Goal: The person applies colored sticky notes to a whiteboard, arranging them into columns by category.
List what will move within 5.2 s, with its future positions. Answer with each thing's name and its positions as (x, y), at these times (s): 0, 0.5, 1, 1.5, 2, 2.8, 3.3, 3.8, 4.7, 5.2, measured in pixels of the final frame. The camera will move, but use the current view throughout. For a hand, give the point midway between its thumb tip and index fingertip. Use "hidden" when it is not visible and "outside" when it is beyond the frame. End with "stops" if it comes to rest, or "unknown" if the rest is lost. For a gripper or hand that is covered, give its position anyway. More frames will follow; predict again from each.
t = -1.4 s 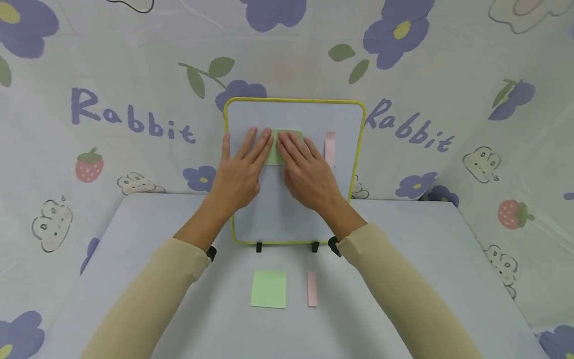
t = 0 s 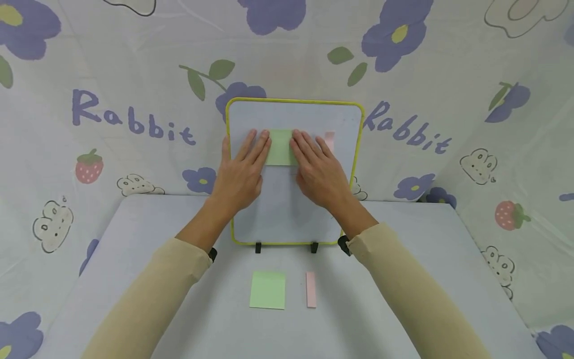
left hand: (271, 157) (280, 156) (275, 157) (268, 163) (260, 202) (258, 269) (257, 276) stops
right hand: (300, 157) (296, 156) (299, 156) (303, 162) (301, 206) (292, 269) (289, 284) stops

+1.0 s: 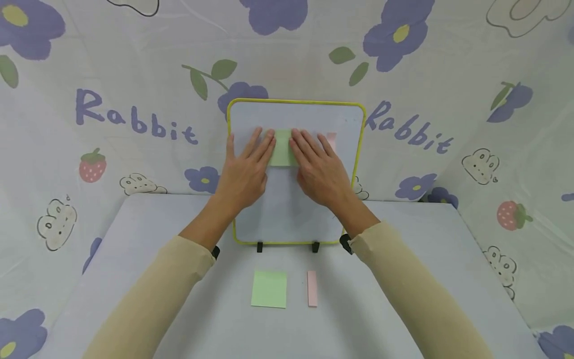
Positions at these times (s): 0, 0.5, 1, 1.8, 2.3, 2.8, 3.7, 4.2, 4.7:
left hand: (277, 156) (270, 162) (262, 201) (259, 268) (259, 275) stops
right hand: (300, 155) (305, 162) (303, 205) (293, 268) (290, 284) (287, 283) (286, 282) (290, 284) (290, 277)

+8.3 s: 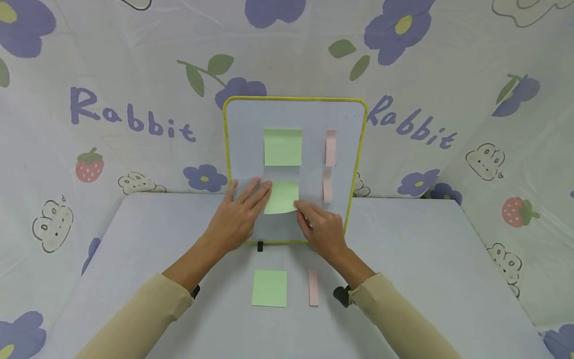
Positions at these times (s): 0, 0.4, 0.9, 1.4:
right hand: (301, 205) (291, 199) (286, 198) (296, 197)

